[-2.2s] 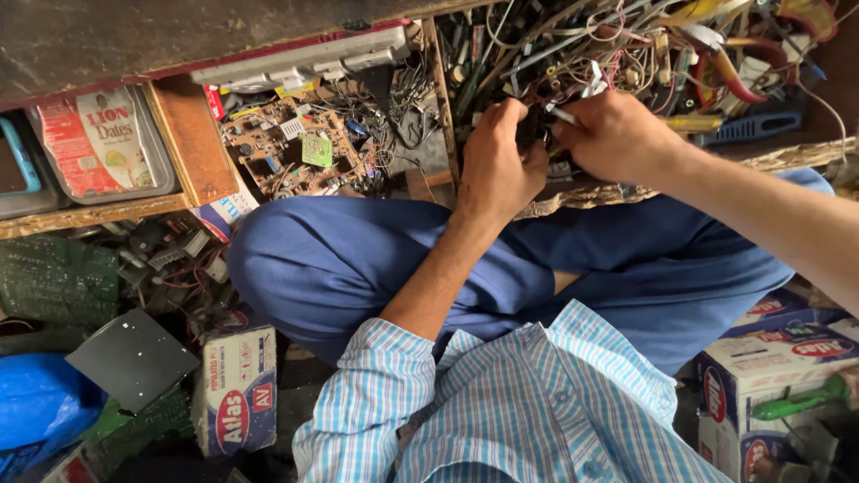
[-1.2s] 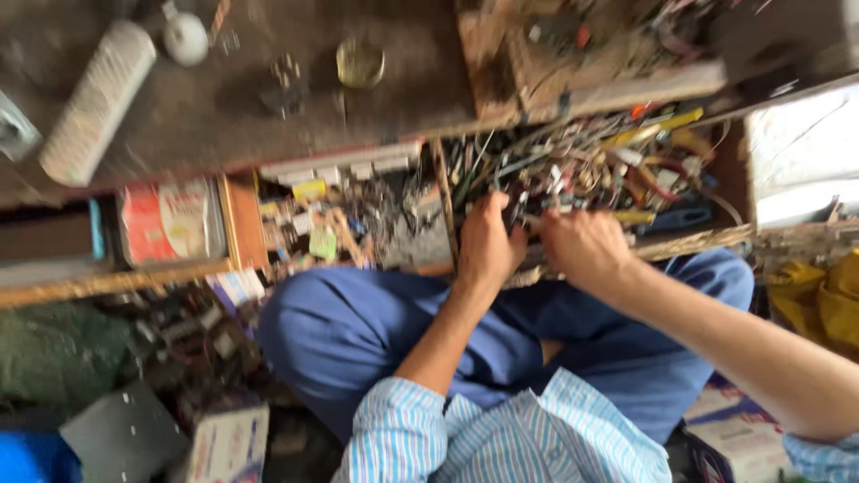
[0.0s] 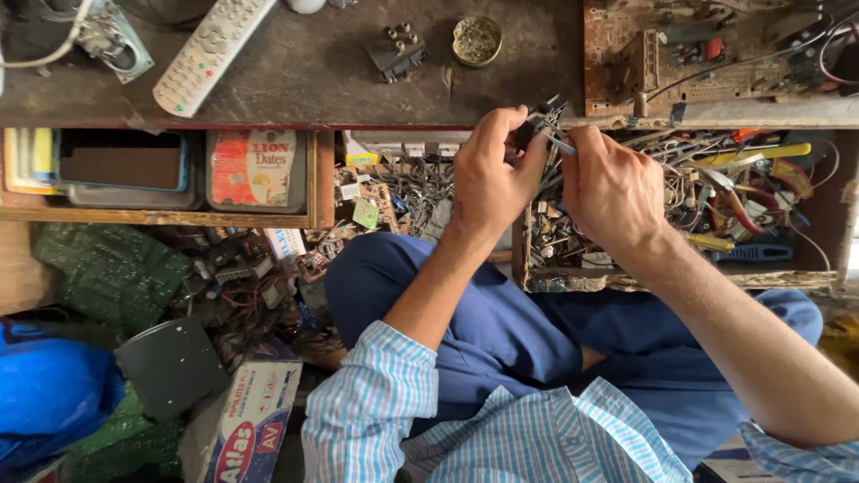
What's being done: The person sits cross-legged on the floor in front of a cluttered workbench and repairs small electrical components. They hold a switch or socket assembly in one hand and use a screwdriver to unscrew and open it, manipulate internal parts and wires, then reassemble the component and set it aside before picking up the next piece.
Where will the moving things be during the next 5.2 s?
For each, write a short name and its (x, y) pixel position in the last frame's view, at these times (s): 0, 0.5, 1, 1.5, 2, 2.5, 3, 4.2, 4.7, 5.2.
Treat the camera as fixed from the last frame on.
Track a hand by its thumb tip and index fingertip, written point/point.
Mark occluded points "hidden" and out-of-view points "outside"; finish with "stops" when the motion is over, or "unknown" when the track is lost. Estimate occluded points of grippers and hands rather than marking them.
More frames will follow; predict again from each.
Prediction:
black RCA socket block: (541, 123) (528, 131) (536, 130) (536, 129) (531, 135) (545, 125) (544, 127) (542, 128) (587, 140) (621, 176)
metal tweezers: (564, 146) (546, 164) (558, 161) (560, 159) (551, 170) (550, 155) (549, 159) (548, 159) (600, 158) (656, 177)
left hand: (542, 131)/(523, 117) (530, 143)/(506, 131) (533, 146)/(516, 127) (535, 140)/(517, 126) (535, 148)/(517, 129) (547, 147)/(521, 138) (549, 147)/(522, 139) (543, 151)/(522, 149) (564, 165)/(553, 152) (587, 197)/(588, 190)
right hand: (567, 148)/(575, 139) (555, 171)/(562, 163) (563, 161)/(572, 162) (567, 159)/(570, 158) (557, 165)/(570, 166) (567, 158)/(563, 148) (561, 162)/(569, 153) (550, 170)/(563, 160) (591, 165)/(594, 182) (603, 196)/(595, 183)

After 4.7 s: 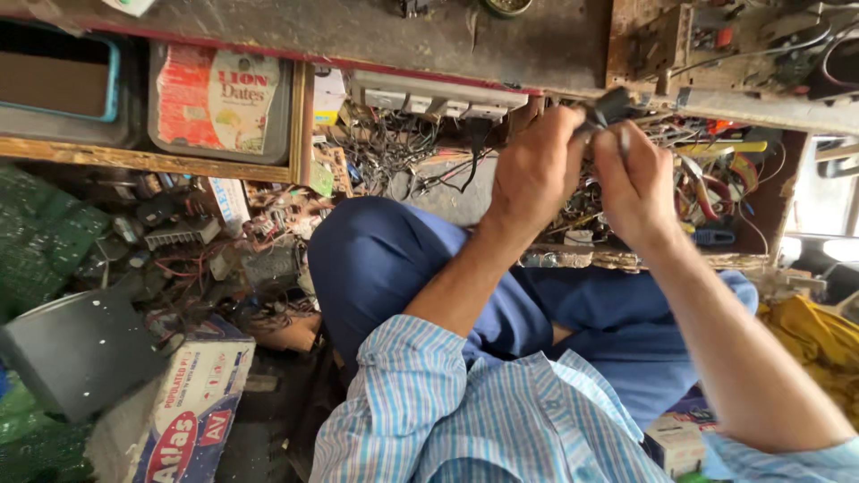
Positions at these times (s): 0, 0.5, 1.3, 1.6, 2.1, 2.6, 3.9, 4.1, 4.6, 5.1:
black RCA socket block: (607, 110) (634, 150) (633, 125) (608, 112) (572, 94) (570, 95) (572, 91) (586, 121) (633, 144) (592, 124)
metal tweezers: (611, 131) (656, 156) (629, 158) (626, 177) (631, 239) (628, 255) (608, 238) (640, 224) (646, 179) (645, 178)
left hand: (584, 133)/(580, 118) (610, 167)/(616, 159) (606, 143)/(615, 108) (555, 114)/(554, 76) (555, 106)/(550, 68) (552, 103)/(550, 65) (555, 101)/(553, 63) (567, 112)/(572, 79) (617, 192)/(625, 125) (587, 146)/(593, 117)
right hand: (602, 137)/(599, 156) (603, 170)/(598, 157) (615, 162)/(603, 170) (612, 168)/(589, 188) (622, 241)/(612, 244) (655, 233)/(607, 231) (594, 252)/(600, 226) (605, 229)/(621, 209) (632, 172)/(636, 166) (647, 187)/(637, 181)

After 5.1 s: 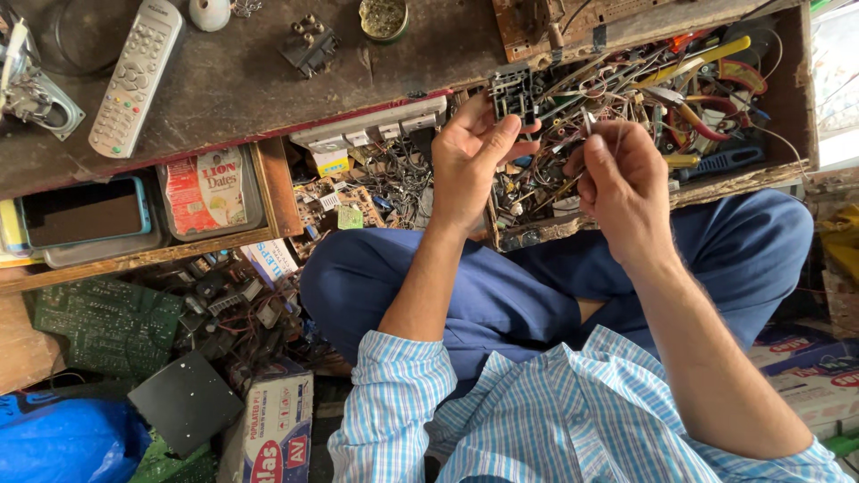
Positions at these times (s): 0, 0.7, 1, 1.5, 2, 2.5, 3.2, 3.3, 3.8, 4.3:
black RCA socket block: (513, 97) (499, 97) (503, 97) (509, 100) (542, 166) (557, 164) stops
metal tweezers: (591, 129) (568, 122) (555, 116) (551, 112) (581, 202) (588, 177) (608, 159) (631, 149) (614, 173) (611, 166)
left hand: (513, 120)/(514, 90) (507, 112)/(496, 81) (512, 114)/(499, 80) (512, 118)/(490, 77) (546, 179)/(528, 145) (555, 183)/(541, 133) (558, 175)/(538, 128) (559, 177)/(539, 130) (554, 173)/(535, 125) (554, 169)/(532, 124)
right hand: (593, 137)/(587, 133) (551, 128)/(567, 129) (532, 124)/(555, 139) (537, 124)/(554, 128) (576, 178)/(568, 206) (575, 187)/(585, 191) (618, 157)/(611, 170) (634, 139)/(624, 173) (589, 171)/(578, 196) (583, 166)/(571, 186)

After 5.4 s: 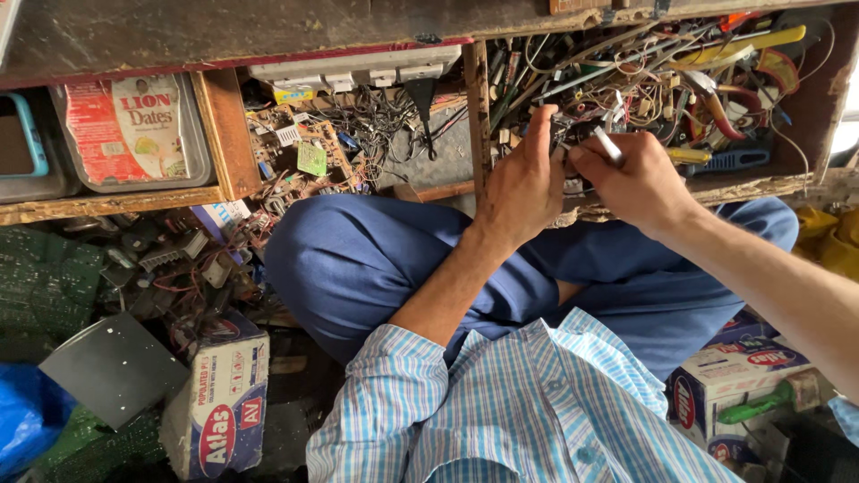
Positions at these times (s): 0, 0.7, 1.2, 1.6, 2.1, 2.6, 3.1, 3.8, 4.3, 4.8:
black RCA socket block: (570, 136) (565, 134) (570, 133) (572, 136) (608, 135) (599, 126) (571, 117) (520, 36) (516, 39) (519, 43)
metal tweezers: (607, 148) (583, 177) (619, 123) (619, 124) hidden hidden hidden (550, 86) (536, 97) (528, 107)
left hand: (556, 162)/(544, 103) (555, 162)/(539, 97) (554, 160)/(544, 96) (556, 158)/(544, 96) (593, 171)/(580, 140) (578, 168)/(587, 141) (576, 141)/(553, 112) (527, 67)/(492, 17) (522, 54)/(497, 13) (514, 64)/(500, 23)
right hand: (574, 155)/(569, 162) (584, 158)/(588, 153) (574, 145)/(576, 156) (578, 146)/(574, 157) (583, 148)/(576, 151) (561, 143)/(554, 134) (584, 133)/(578, 145) (538, 81)/(543, 87) (533, 77)/(541, 85) (528, 84)/(535, 93)

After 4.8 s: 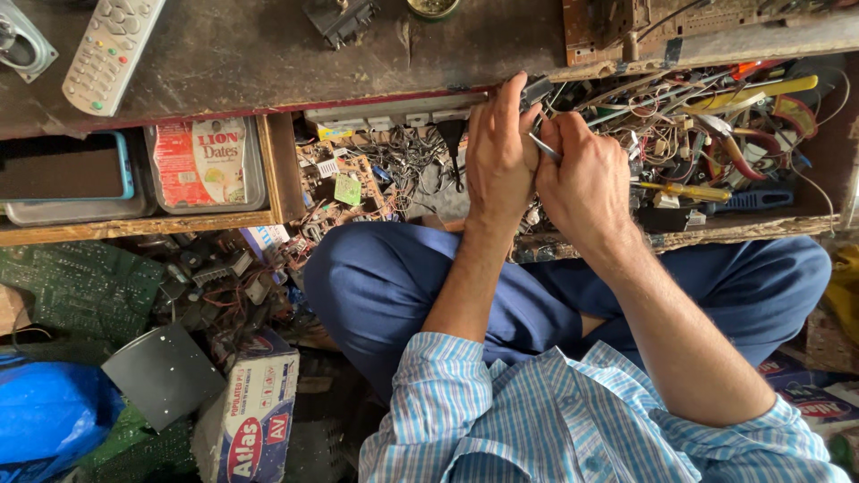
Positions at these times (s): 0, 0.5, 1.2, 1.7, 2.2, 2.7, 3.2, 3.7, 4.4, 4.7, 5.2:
black RCA socket block: (536, 93) (532, 105) (529, 112) (559, 160) (601, 176) (613, 178) (613, 182) (531, 96) (535, 100) (538, 102) (542, 101)
metal tweezers: (545, 148) (532, 164) (561, 148) hidden hidden hidden hidden (583, 124) (591, 126) (576, 137) (588, 132)
left hand: (532, 110)/(518, 76) (526, 121)/(515, 86) (515, 124)/(513, 92) (535, 166)/(534, 163) (589, 190)/(574, 203) (603, 208)/(592, 209) (606, 208)/(589, 211) (529, 107)/(516, 73) (521, 111)/(518, 76) (524, 115)/(521, 79) (523, 119)/(524, 80)
right hand: (544, 127)/(551, 135) (540, 133)/(550, 142) (544, 133)/(542, 136) (565, 169)/(559, 159) (569, 183)/(574, 138) (561, 150)/(555, 126) (625, 162)/(585, 141) (546, 118)/(540, 140) (548, 118)/(537, 145) (554, 126)/(550, 137) (553, 116)/(545, 136)

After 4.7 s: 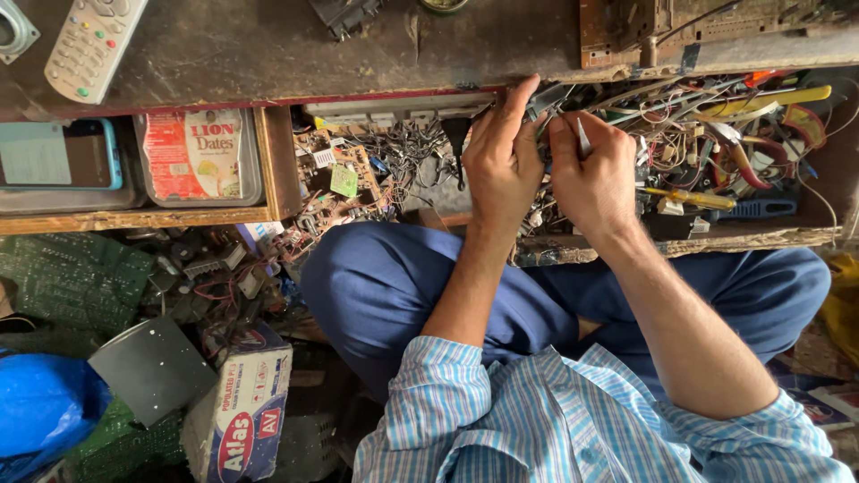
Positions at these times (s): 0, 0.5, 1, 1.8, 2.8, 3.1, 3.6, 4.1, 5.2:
black RCA socket block: (546, 102) (550, 101) (550, 99) (580, 141) (550, 95) (552, 101) (551, 103) (555, 93) (564, 179)
metal tweezers: (582, 138) (595, 135) (615, 111) hidden (590, 125) (601, 125) (596, 121) (634, 188) (663, 212)
left hand: (530, 114)/(530, 78) (529, 118)/(532, 78) (532, 116)/(534, 77) (562, 157)/(560, 152) (541, 105)/(537, 70) (541, 108)/(540, 75) (529, 115)/(538, 77) (545, 105)/(544, 66) (570, 199)/(548, 153)
right hand: (561, 126)/(555, 138) (560, 117)/(551, 137) (565, 112)/(565, 138) (572, 144)/(559, 141) (563, 115)/(555, 135) (560, 117)/(549, 142) (556, 112)/(548, 138) (610, 177)/(596, 197) (624, 198)/(624, 191)

